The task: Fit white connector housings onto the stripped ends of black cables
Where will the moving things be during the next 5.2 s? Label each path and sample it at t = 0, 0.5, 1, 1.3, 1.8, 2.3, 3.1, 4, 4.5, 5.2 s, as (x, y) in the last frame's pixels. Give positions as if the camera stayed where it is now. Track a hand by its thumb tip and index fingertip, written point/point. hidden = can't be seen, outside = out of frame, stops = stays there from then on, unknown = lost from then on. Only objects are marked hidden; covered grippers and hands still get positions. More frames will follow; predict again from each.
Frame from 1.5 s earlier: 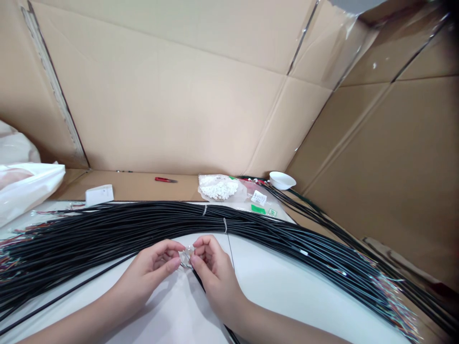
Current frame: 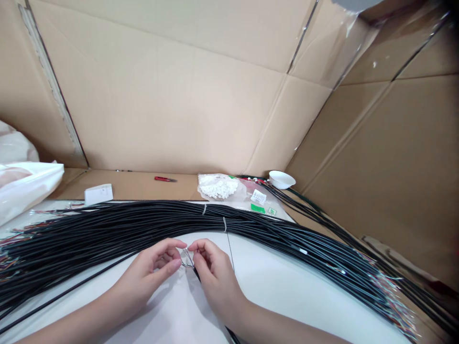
white connector housing: (181, 256) (182, 256) (182, 257) (182, 258) (182, 258) (182, 258) (179, 263) (180, 269) stops
black cable with stripped end: (208, 296) (227, 327) (229, 330) (229, 330) (230, 332) (230, 332) (219, 324) (223, 329) (233, 341) (223, 325)
left hand: (183, 258)/(188, 249) (183, 260)/(189, 252) (183, 262)/(190, 253) (183, 261)/(190, 252) (183, 261)/(189, 252) (184, 262)/(192, 250) (183, 255)/(184, 262) (186, 259)/(184, 267) stops
right hand: (196, 253)/(189, 254) (192, 259)/(188, 262) (193, 255)/(190, 262) (192, 255)/(191, 262) (193, 255)/(191, 262) (193, 256)/(192, 263) (190, 268)/(186, 273) (188, 272)/(185, 279) (188, 271)/(185, 277) (188, 266)/(186, 275)

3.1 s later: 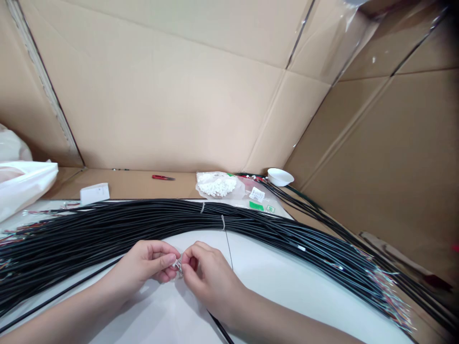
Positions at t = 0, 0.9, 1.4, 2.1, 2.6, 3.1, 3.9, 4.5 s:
black cable with stripped end: (217, 323) (221, 328) (231, 340) (221, 324) (228, 335) (224, 328) (211, 296) (211, 299)
left hand: (181, 254)/(182, 261) (184, 258)/(182, 266) (185, 259)/(181, 267) (183, 257)/(180, 265) (182, 260)/(182, 266) (182, 260)/(181, 264) (178, 252)/(177, 252) (178, 255)/(179, 252)
right hand: (188, 266)/(184, 272) (186, 271)/(183, 277) (186, 270)/(183, 276) (186, 265)/(184, 274) (185, 270)/(183, 277) (185, 267)/(182, 274) (190, 248)/(193, 240) (190, 250)/(185, 249)

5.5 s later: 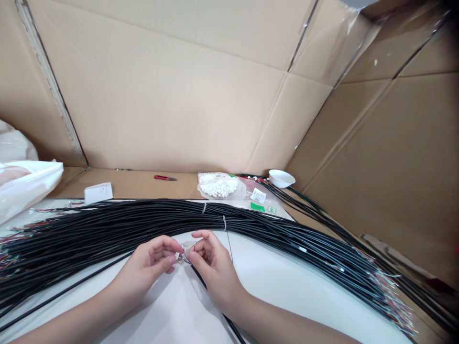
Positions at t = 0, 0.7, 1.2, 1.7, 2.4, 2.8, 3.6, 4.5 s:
black cable with stripped end: (214, 301) (212, 299) (212, 299) (214, 301) (226, 320) (226, 321) (213, 301) (213, 303)
right hand: (190, 252)/(191, 240) (194, 251)/(192, 241) (193, 255)/(192, 241) (195, 255)/(192, 252) (187, 258)/(186, 259) (191, 254)/(191, 261) (192, 249)/(192, 261) (190, 254)/(190, 258)

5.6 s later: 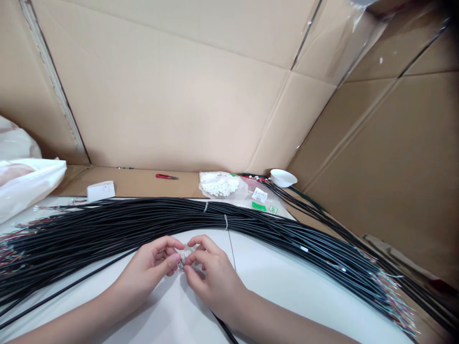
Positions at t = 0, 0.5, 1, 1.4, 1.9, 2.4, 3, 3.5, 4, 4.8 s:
black cable with stripped end: (219, 320) (223, 323) (226, 325) (221, 321) (225, 326) (231, 332) (228, 328) (224, 326) (213, 303) (229, 336)
left hand: (183, 254)/(184, 252) (184, 255)/(186, 256) (183, 254)/(183, 256) (184, 252)/(183, 255) (185, 254)/(183, 257) (185, 256)/(185, 258) (183, 250)/(185, 252) (184, 254)/(186, 257) (181, 248)/(182, 255) (183, 255)/(182, 261)
right hand: (189, 267)/(184, 271) (191, 262)/(187, 272) (191, 259)/(189, 270) (192, 262)/(186, 265) (189, 267)/(186, 272) (192, 265)/(186, 268) (196, 264)/(190, 264) (190, 267)/(186, 263) (189, 256)/(188, 262) (192, 265)/(193, 274)

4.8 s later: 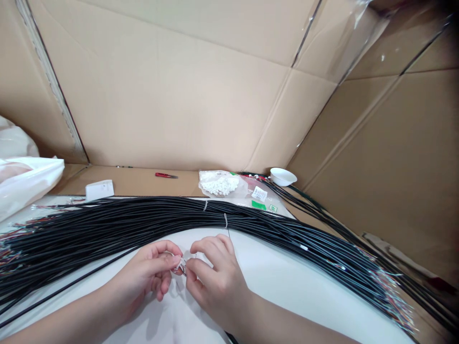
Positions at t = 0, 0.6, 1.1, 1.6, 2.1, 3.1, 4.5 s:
black cable with stripped end: (229, 335) (184, 273) (226, 329) (185, 273) stops
left hand: (183, 254)/(181, 260) (185, 258)/(182, 263) (188, 258)/(183, 263) (189, 258)/(184, 263) (187, 258)/(183, 261) (186, 262)/(183, 262) (188, 263)/(186, 258)

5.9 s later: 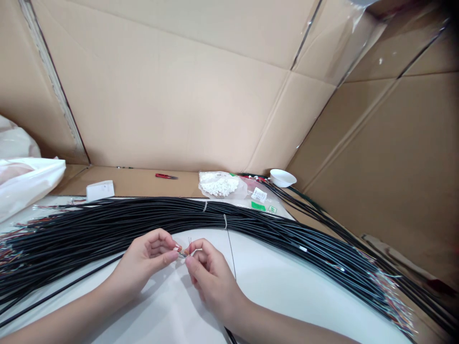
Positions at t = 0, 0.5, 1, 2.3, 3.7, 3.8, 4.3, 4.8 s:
white connector housing: (176, 249) (179, 259) (176, 252) (177, 256) (180, 270) (180, 272) (181, 276) (182, 280)
black cable with stripped end: (227, 330) (232, 336) (210, 303) (209, 302) (209, 312) (208, 313) (209, 321) (208, 324)
left hand: (181, 250)/(174, 250) (184, 263)/(176, 259) (180, 253)/(173, 247) (180, 252)/(189, 242) (183, 271)/(180, 270) (182, 274)/(179, 273) (184, 281)/(179, 278) (185, 284)/(181, 280)
right hand: (186, 256)/(187, 257) (186, 259)/(188, 271) (193, 247)/(193, 258) (192, 249)/(193, 264) (192, 274)/(193, 280) (191, 276)/(193, 281) (194, 282)/(192, 288) (193, 287)/(191, 292)

